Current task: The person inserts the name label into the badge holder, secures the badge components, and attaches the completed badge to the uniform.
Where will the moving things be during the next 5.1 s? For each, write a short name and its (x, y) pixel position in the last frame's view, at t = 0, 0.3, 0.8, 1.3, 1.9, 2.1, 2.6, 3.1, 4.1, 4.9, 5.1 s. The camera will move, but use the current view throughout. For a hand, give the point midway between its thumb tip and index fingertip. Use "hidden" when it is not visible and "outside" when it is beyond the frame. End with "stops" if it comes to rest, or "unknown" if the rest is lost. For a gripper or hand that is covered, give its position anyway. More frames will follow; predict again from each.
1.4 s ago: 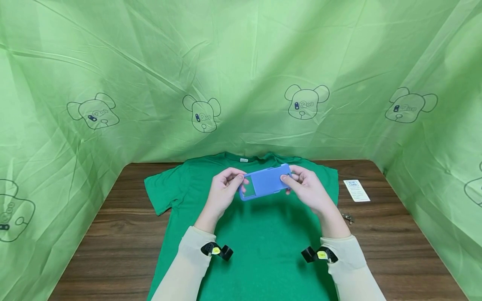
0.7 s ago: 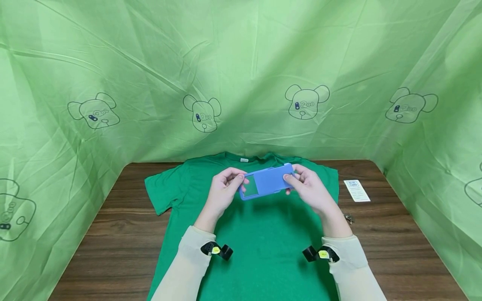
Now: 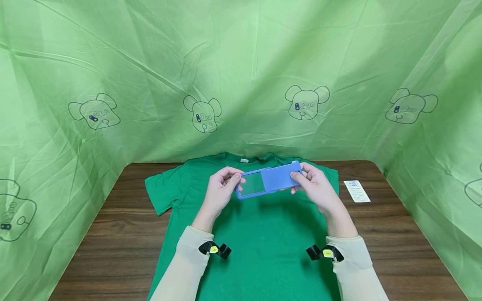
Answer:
solid blue badge back plate: (282, 177) (284, 177) (287, 175) (294, 175) (299, 186) (307, 189) (327, 187) (339, 190) (366, 220) (368, 226) (368, 226)
right hand: (290, 173) (291, 173) (296, 170) (297, 167) (303, 172) (312, 173) (335, 173) (347, 177) (372, 208) stops

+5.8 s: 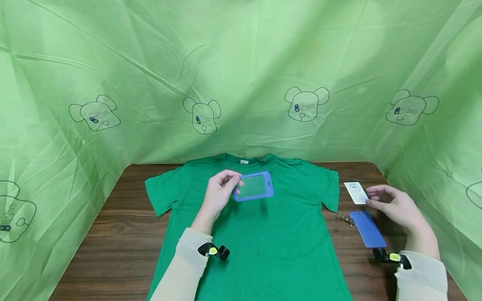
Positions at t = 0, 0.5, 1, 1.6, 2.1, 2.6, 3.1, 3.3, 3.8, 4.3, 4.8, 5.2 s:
white printed name label: (357, 193) (356, 193) (352, 195) (352, 195) (352, 194) (354, 195) (358, 187) (354, 186) (345, 182) (335, 181) (323, 183) (302, 178)
right hand: (368, 197) (360, 192) (354, 197) (354, 193) (353, 194) (355, 193) (359, 189) (357, 187) (350, 178) (339, 173) (329, 170) (308, 163)

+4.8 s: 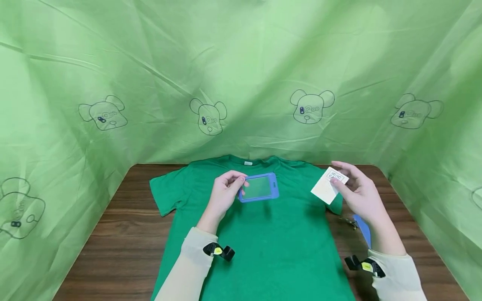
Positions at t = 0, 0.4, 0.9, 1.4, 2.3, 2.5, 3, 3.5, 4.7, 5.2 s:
white printed name label: (329, 185) (309, 178) (292, 177) (288, 181) (288, 182) (286, 183) (285, 184) (278, 186) (269, 188) (268, 188)
left hand: (244, 179) (245, 179) (243, 177) (242, 177) (243, 178) (244, 178) (245, 178) (247, 179) (253, 182) (255, 185)
right hand: (333, 172) (313, 165) (302, 171) (296, 175) (294, 175) (293, 176) (292, 176) (285, 180) (275, 183) (275, 183)

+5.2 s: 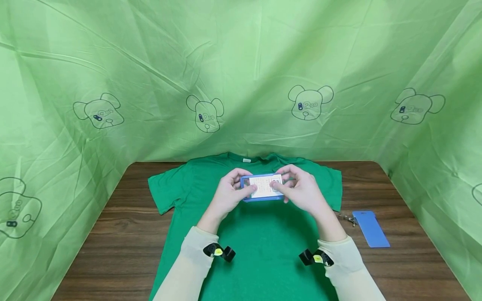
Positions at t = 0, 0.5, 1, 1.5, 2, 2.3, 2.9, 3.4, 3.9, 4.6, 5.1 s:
right hand: (273, 181) (273, 181) (275, 181) (274, 181) (275, 181) (276, 181) (276, 181) (277, 181) (295, 180) (367, 200) (370, 213)

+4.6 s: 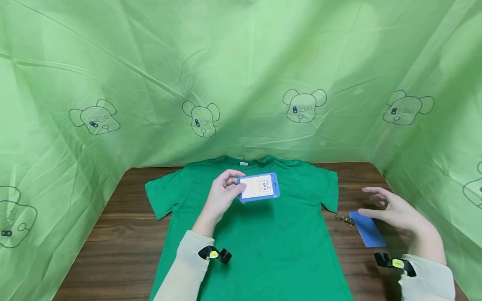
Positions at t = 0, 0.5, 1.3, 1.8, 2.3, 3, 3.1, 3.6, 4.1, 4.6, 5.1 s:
solid blue badge back plate: (367, 229) (367, 229) (364, 211) (362, 212) (363, 213) (365, 212) (365, 212) (367, 211) (366, 199) (362, 196) (353, 199)
right hand: (362, 200) (365, 213) (363, 202) (360, 201) (360, 201) (361, 198) (361, 198) (362, 195) (363, 183) (359, 178) (353, 180)

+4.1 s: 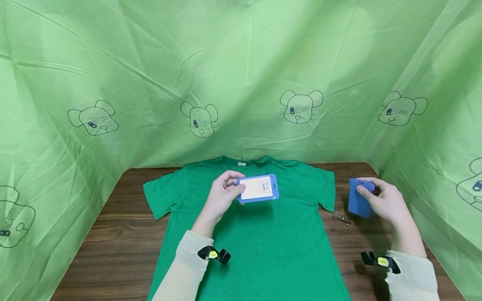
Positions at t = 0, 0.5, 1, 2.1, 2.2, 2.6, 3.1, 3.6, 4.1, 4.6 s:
solid blue badge back plate: (361, 198) (356, 195) (348, 197) (331, 191) (330, 190) (324, 185) (310, 187) (299, 190) (297, 192) (295, 193)
right hand: (359, 183) (355, 177) (349, 179) (344, 180) (344, 180) (339, 177) (325, 180) (314, 183) (309, 185) (308, 186)

